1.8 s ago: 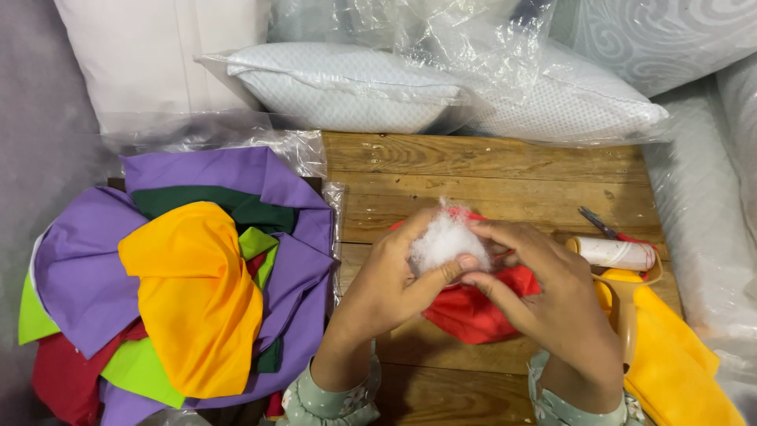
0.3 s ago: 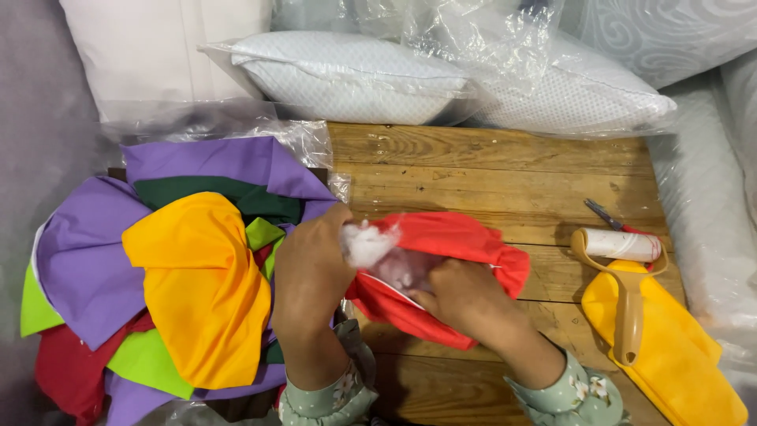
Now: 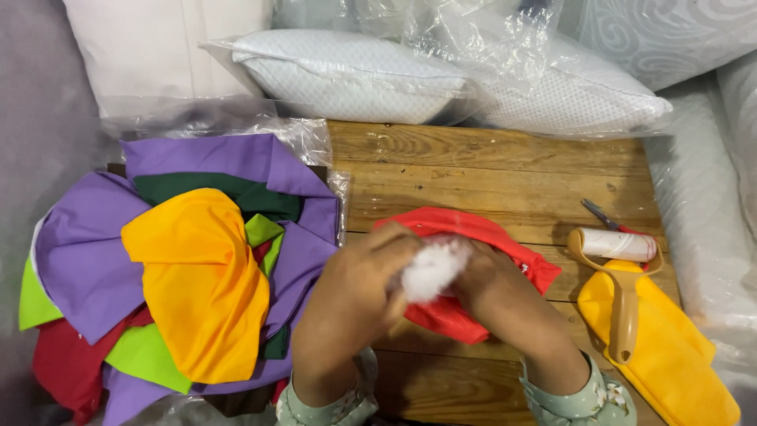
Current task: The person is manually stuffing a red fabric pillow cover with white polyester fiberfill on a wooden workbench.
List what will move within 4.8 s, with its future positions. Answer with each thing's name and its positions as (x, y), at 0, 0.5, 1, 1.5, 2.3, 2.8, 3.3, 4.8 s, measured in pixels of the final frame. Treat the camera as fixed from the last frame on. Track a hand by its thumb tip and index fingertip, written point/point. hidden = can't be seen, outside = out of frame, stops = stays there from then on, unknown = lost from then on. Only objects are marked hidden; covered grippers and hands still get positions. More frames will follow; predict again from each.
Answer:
red fabric pillow cover: (459, 266) (438, 277) (464, 286) (456, 272) (456, 272) (438, 245) (430, 221) (425, 217)
white fiberfill clump: (431, 270) (424, 279) (429, 271) (485, 243) (433, 237) (396, 212) (391, 204) (428, 213)
left hand: (397, 280)/(423, 245) (389, 281)/(391, 281) (390, 273)/(406, 270) (450, 247)/(480, 188) (418, 238)/(405, 251) (394, 199)/(405, 188) (383, 204)/(389, 196) (404, 159)/(405, 122)
right hand: (436, 283)/(428, 274) (437, 321)/(462, 304) (480, 274)/(468, 261) (493, 263)/(488, 213) (456, 242)/(439, 236) (444, 281)/(428, 250) (432, 243)/(409, 244) (437, 263)/(453, 212)

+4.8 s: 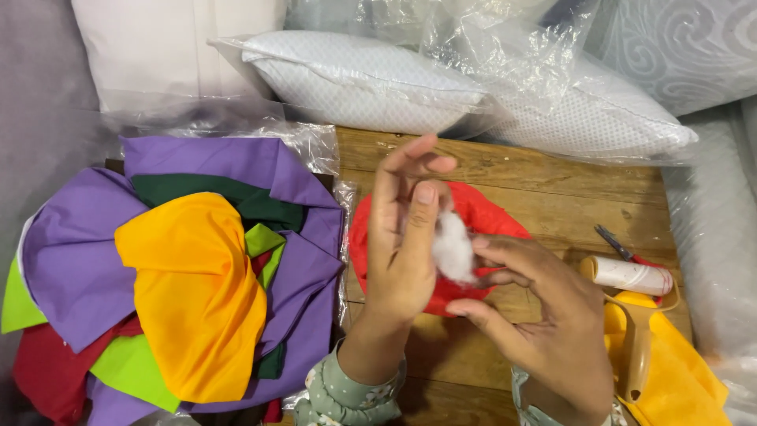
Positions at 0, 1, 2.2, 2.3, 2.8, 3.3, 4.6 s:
red fabric pillow cover: (447, 251) (447, 251) (450, 239) (449, 238) (453, 238) (460, 239) (458, 327)
white fiberfill clump: (452, 248) (420, 236) (440, 238) hidden hidden hidden hidden
left hand: (430, 190)/(433, 147) (403, 227)/(414, 220) (413, 240)/(426, 226) (419, 243)/(435, 222) (418, 233)/(432, 215) (425, 246)/(416, 230) (412, 328)/(408, 309)
right hand: (456, 301)/(478, 248) (528, 233)/(532, 236) (461, 270)/(462, 256) (453, 267)/(446, 249) (464, 254)/(453, 239) (469, 260)/(456, 249) (446, 333)/(447, 323)

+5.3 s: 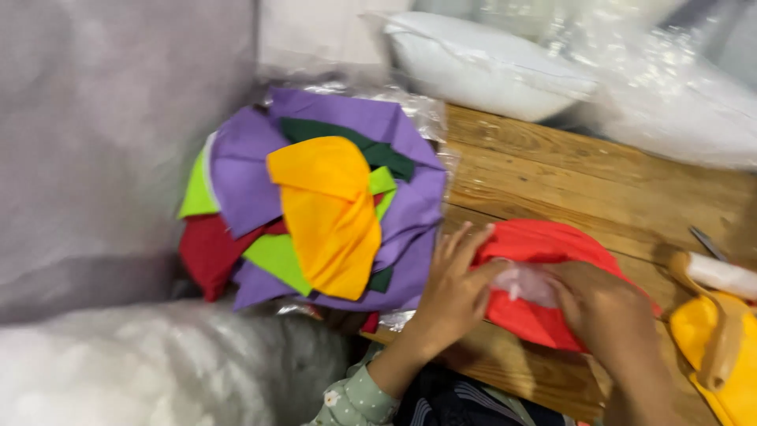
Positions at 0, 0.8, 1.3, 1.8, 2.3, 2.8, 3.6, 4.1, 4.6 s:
small white fiberfill tuft: hidden hidden hidden outside (448, 371) (573, 268) (569, 256) (544, 243) (558, 263)
left hand: (482, 284)/(507, 262) outside outside outside (465, 376)/(459, 337) (577, 268)/(597, 243) (527, 244)/(563, 232) (542, 234)/(559, 228) (562, 256)/(562, 250)
right hand: (550, 281)/(544, 268) outside outside outside (466, 400)/(459, 356) (588, 270)/(597, 257) (607, 271)/(608, 274) (561, 258)/(563, 259) (563, 276)/(570, 262)

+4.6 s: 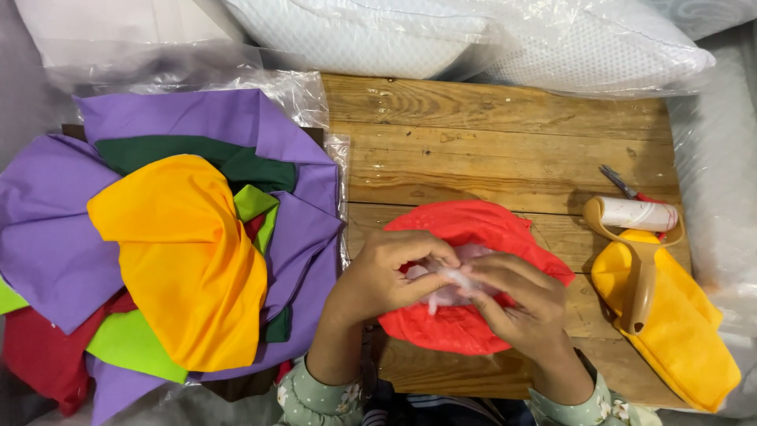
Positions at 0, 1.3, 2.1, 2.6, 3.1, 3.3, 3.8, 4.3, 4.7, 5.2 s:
large handful of white fiberfill: hidden hidden outside outside (468, 275) (488, 279) outside outside outside outside
left hand: (456, 275)/(454, 267) outside outside unknown
right hand: (465, 288)/(470, 271) outside outside outside (479, 279)/(438, 258) (465, 286)/(457, 272) outside outside unknown

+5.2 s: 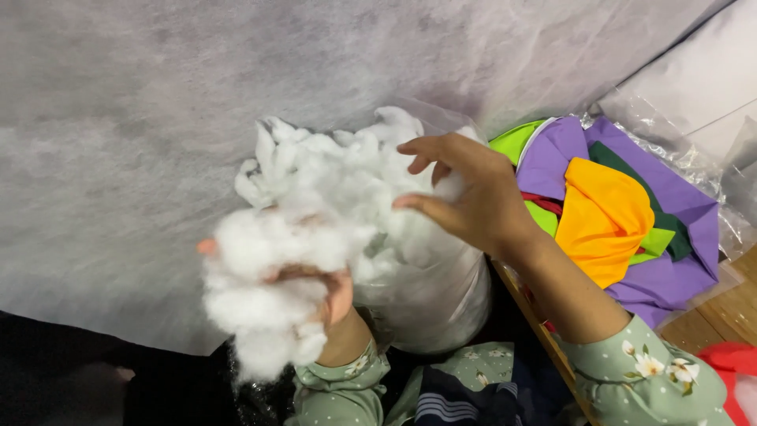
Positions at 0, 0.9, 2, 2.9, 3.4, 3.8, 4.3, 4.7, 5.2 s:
red fabric pillow cover: (731, 376) (731, 376) (731, 376) (731, 376) outside outside outside outside outside
large handful of white fiberfill: (274, 282) (477, 291) outside outside outside outside outside outside outside
left hand: (376, 209)/(467, 243) (596, 181)/(665, 192) outside outside outside outside outside outside outside
right hand: (392, 204)/(402, 151) (673, 136)/(629, 148) outside outside outside outside outside outside outside

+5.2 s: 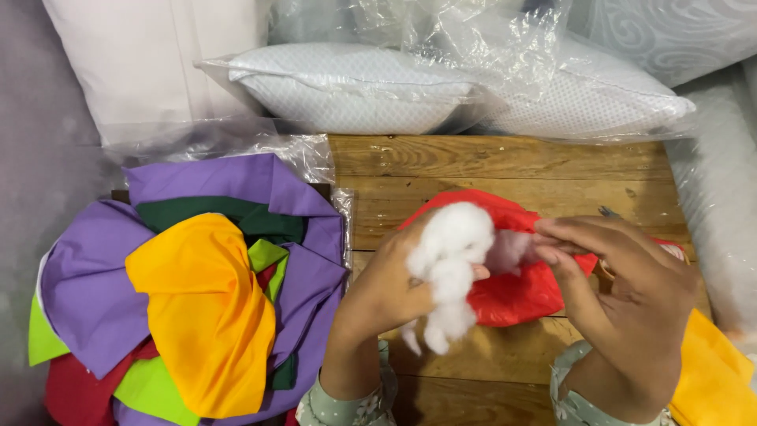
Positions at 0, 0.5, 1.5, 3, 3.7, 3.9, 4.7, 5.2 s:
red fabric pillow cover: (499, 260) (499, 260) (499, 260) (499, 260) (499, 260) (499, 260) (499, 260) (476, 269)
large handful of white fiberfill: (450, 266) (467, 284) (409, 259) (471, 246) (384, 246) (398, 246) (423, 265) (416, 252)
left hand: (456, 285)/(466, 217) (453, 286)/(489, 244) (416, 262)/(419, 209) (499, 284)/(472, 210) (411, 248)/(410, 214) (403, 259)/(419, 210) (394, 278)/(405, 262) (405, 268)/(420, 249)
right hand: (545, 237)/(545, 231) (511, 247)/(495, 240) (529, 243)/(497, 233) (570, 243)/(581, 222) (529, 264)/(517, 258) (516, 269)/(506, 242) (451, 266)/(439, 255) (427, 273)/(424, 270)

